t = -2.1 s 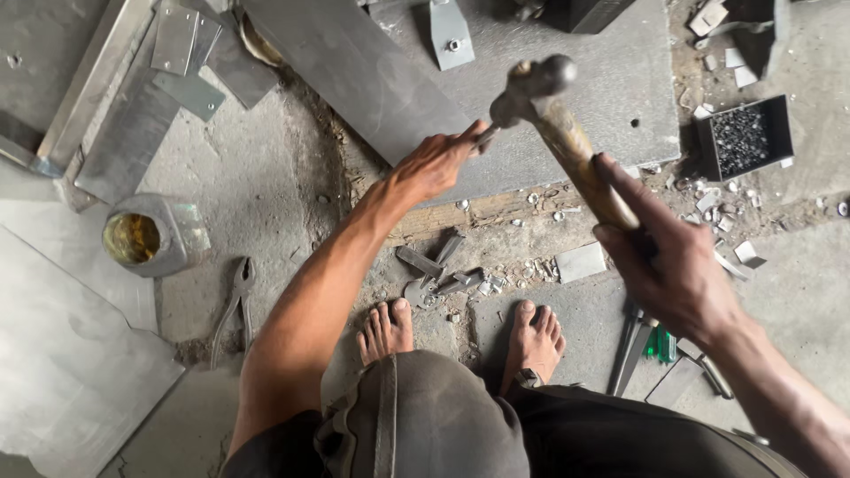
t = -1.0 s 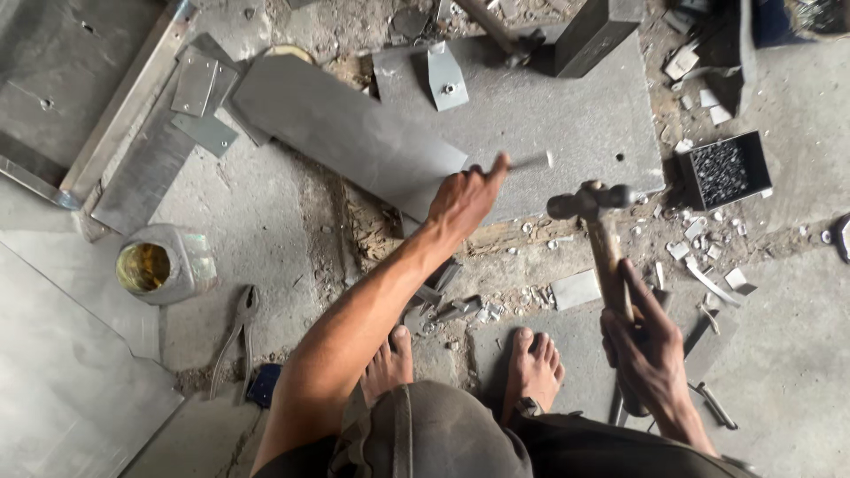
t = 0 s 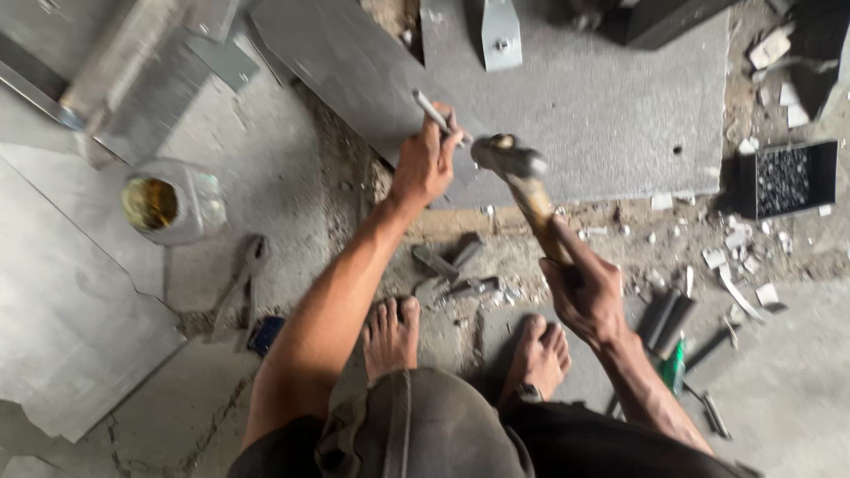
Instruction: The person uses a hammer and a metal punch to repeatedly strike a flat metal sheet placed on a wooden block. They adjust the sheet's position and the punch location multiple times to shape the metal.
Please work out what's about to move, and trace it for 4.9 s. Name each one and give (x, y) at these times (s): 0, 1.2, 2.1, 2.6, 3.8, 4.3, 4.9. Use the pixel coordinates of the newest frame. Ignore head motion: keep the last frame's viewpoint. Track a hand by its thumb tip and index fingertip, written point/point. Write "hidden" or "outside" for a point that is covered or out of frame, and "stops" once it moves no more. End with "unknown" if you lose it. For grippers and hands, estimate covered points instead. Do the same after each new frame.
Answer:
ball-peen hammer with wooden handle: (534, 203) (565, 223) (512, 164) (482, 200) (558, 246) (557, 244) (567, 259)
thin steel punch: (437, 117) (366, 156) (386, 137) (399, 126) (408, 120) (392, 93) (434, 123)
narrow metal sheet with tapered end: (356, 73) (370, 87) (374, 84) (397, 69) (408, 68) (409, 65) (402, 70)
left hand: (453, 127)/(454, 117) (388, 164)/(381, 161) (422, 153)/(386, 155) (427, 147)/(401, 151) (434, 137)/(421, 138) (421, 113)/(421, 115) (453, 131)/(419, 103)
right hand: (547, 261)/(560, 220) (563, 268)/(579, 229) (529, 217)/(533, 173) (506, 249)/(504, 207) (559, 294)/(577, 253) (559, 294)/(578, 252) (571, 307)/(589, 263)

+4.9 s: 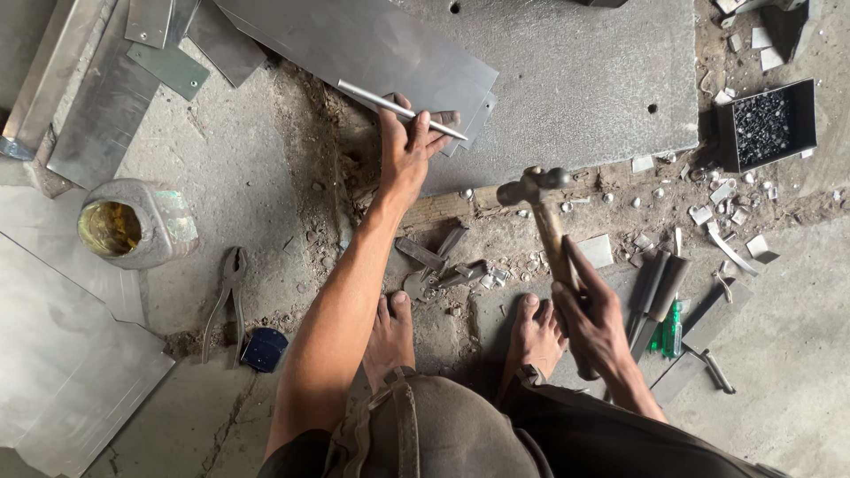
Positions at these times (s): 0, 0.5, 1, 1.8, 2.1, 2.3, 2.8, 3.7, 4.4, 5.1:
ball-peen hammer with wooden handle: (552, 242) (762, 202) (585, 159) (656, 231) (534, 174) (592, 225) (541, 178) (576, 267) (580, 269) (475, 113)
thin steel punch: (402, 110) (502, 124) (491, 128) (479, 111) (456, 91) (450, 91) (451, 99) (337, 116) (377, 192) (382, 201)
narrow metal sheet with tapered end: (361, 56) (358, 49) (362, 44) (382, 59) (376, 43) (372, 46) (378, 56) (384, 66) (419, 222) (418, 229)
left hand: (423, 117)/(384, 89) (482, 129)/(496, 112) (474, 128)/(485, 111) (489, 112)/(491, 100) (466, 104)/(464, 89) (467, 108)/(465, 92) (468, 113)/(464, 94) (359, 124)/(363, 117) (382, 203)/(371, 206) (384, 214)/(365, 199)
right hand: (560, 291)/(574, 244) (675, 260)/(673, 240) (620, 252)/(635, 183) (645, 293)/(684, 247) (550, 236)/(556, 195) (584, 269)/(615, 240) (553, 230)/(561, 189) (570, 307)/(593, 266) (574, 312)/(596, 271) (498, 163)/(499, 117)

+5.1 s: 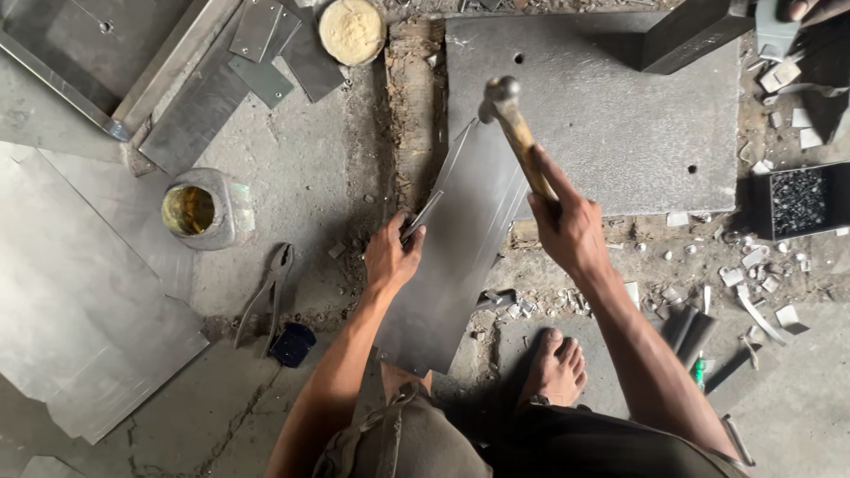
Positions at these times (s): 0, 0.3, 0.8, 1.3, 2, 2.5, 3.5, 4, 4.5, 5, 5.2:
ball-peen hammer with wooden handle: (523, 146) (515, 140) (540, 174) (554, 196) (573, 225) (585, 227) (583, 228) (582, 226) (584, 224) (614, 281) (628, 282)
thin steel punch: (421, 216) (421, 211) (294, 283) outside (165, 364) (47, 403) (421, 196) (436, 198) (428, 181) (463, 141) (469, 140)
narrow metal sheet with tapered end: (456, 246) (452, 243) (309, 298) outside outside hidden hidden hidden hidden hidden hidden
large metal sheet with notched corners: (77, 299) (77, 299) (77, 299) (77, 299) (98, 262) (26, 208) (407, 64) (412, 74) (412, 81) (414, 90) (419, 89)
left hand: (421, 229)/(406, 212) (424, 227)/(410, 217) (300, 290)/(293, 292) outside (165, 347)/(177, 348) (47, 369)/(64, 377) (457, 181)/(445, 187) (467, 189)/(458, 203) (438, 174)/(443, 184) (472, 138)/(444, 114) (482, 141)/(460, 114)
right hand: (539, 195)/(545, 153) (532, 193)/(537, 148) (538, 215)/(544, 179) (492, 196)/(490, 154) (553, 219)/(561, 173) (582, 267)/(600, 227) (579, 267)/(600, 225) (576, 267)/(599, 226) (577, 267)/(601, 223) (609, 330)/(634, 287) (628, 336)/(650, 288)

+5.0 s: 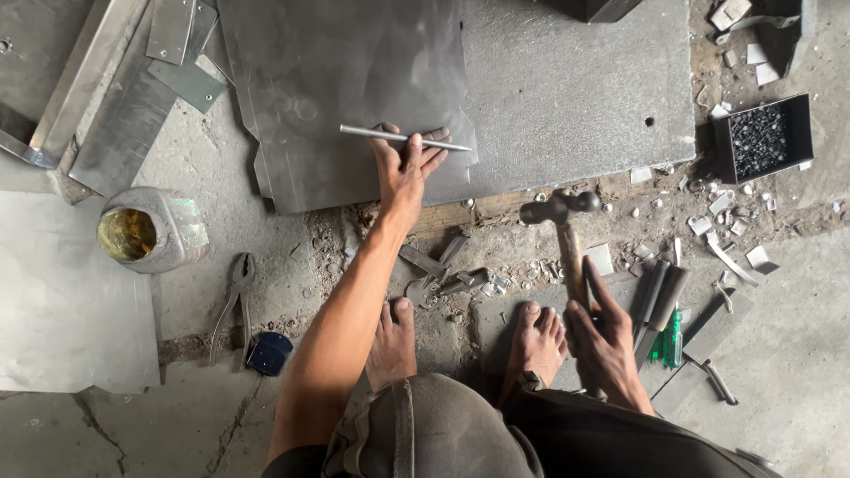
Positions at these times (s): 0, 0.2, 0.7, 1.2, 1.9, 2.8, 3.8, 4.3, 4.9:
ball-peen hammer with wooden handle: (572, 260) (585, 259) (607, 173) (579, 185) (623, 222) (537, 188) (510, 146) (575, 215) (588, 218)
thin steel punch: (405, 138) (410, 136) (493, 137) (486, 135) (479, 133) (443, 131) (439, 123) (391, 238) (297, 237)
large metal sheet with notched corners: (352, 90) (355, 89) (352, 87) (348, 88) (367, 97) (360, 109) (364, 103) (368, 89) (380, 84)
left hand: (413, 134)/(382, 113) (423, 137)/(397, 112) (487, 140)/(494, 126) (475, 137)/(487, 113) (491, 135)/(494, 130) (460, 135)/(453, 125) (458, 127)/(450, 113) (403, 215)/(402, 219) (320, 210)/(291, 198)
right hand: (573, 309)/(593, 263) (590, 313)/(607, 263) (635, 267)/(647, 197) (612, 270)/(624, 207) (620, 285)/(653, 238) (547, 239)/(558, 198) (523, 193)/(527, 147) (570, 258)/(591, 217) (581, 260)/(606, 221)

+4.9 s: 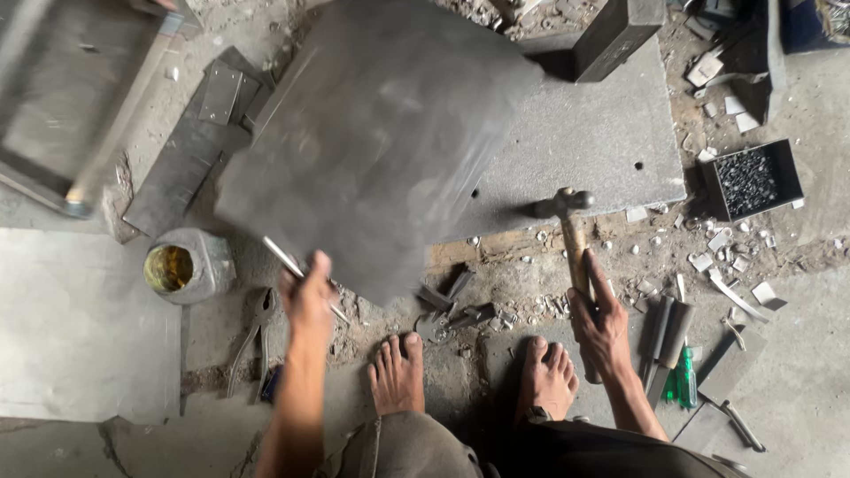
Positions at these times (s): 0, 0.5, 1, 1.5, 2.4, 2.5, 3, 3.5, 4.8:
ball-peen hammer with wooden handle: (576, 252) (569, 256) (570, 255) (569, 255) (570, 257) (568, 258) (567, 256) (576, 295) (575, 244)
thin steel punch: (303, 278) (325, 242) (336, 235) (337, 235) (350, 222) (352, 219) (320, 217) (405, 186) (437, 189)
large metal sheet with notched corners: (379, 139) (408, 125) (414, 125) (415, 127) (425, 122) stops
left hand: (324, 252)/(299, 242) (351, 224)/(334, 223) (362, 216)/(321, 208) (364, 218)/(323, 210) (373, 211)/(337, 203) (374, 207)/(336, 200) (329, 193)/(327, 192) (404, 185)/(382, 169) (440, 187)/(448, 176)
right hand: (572, 293)/(593, 255) (567, 295)/(585, 256) (565, 294)/(585, 256) (566, 296)/(585, 256) (566, 293)/(585, 254) (563, 293)/(582, 254) (564, 294)/(582, 253) (574, 338)/(593, 293) (597, 314)/(606, 258)

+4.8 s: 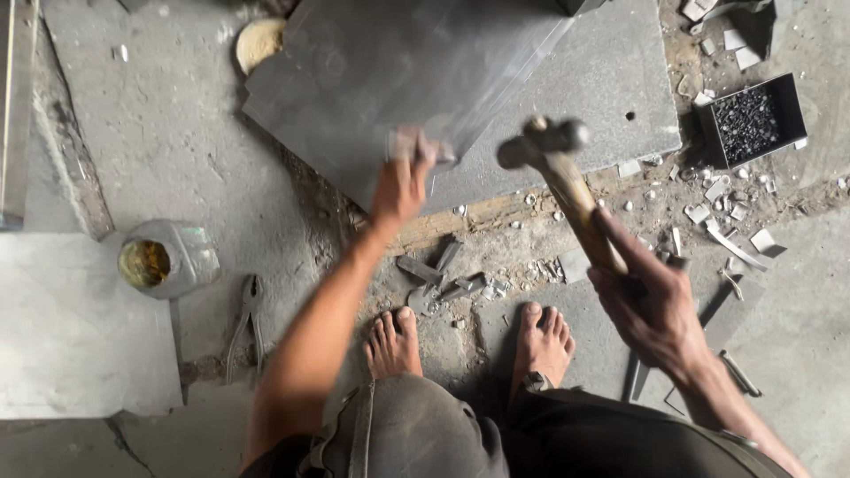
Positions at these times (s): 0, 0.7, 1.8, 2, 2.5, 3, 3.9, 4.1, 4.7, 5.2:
ball-peen hammer with wooden handle: (575, 202) (485, 197) (491, 206) (483, 189) (530, 223) (530, 225) (548, 242) (562, 257) (575, 175) (547, 194)
thin steel punch: (425, 150) (389, 144) (331, 227) (334, 220) (264, 208) (209, 210) (390, 155) (391, 153) (482, 141) (466, 143)
large metal sheet with notched corners: (405, 77) (391, 88) (393, 95) (394, 89) (363, 104) (330, 107) (330, 100) (325, 100) (328, 94) (319, 103)
left hand: (429, 148)/(436, 136) (397, 143)/(394, 140) (364, 212)/(330, 206) (364, 209)/(335, 207) (296, 209)/(259, 186) (236, 215)/(214, 199) (390, 142)/(357, 133) (390, 144)/(345, 143) (479, 143)/(484, 137) (456, 135)/(466, 129)
right hand: (598, 276)/(608, 216) (510, 243)/(505, 203) (510, 249)/(509, 208) (503, 234)/(501, 191) (541, 272)/(551, 228) (537, 273)/(547, 228) (553, 285)/(567, 239) (565, 305)/(581, 256) (645, 285)/(651, 256) (588, 262)/(591, 201)

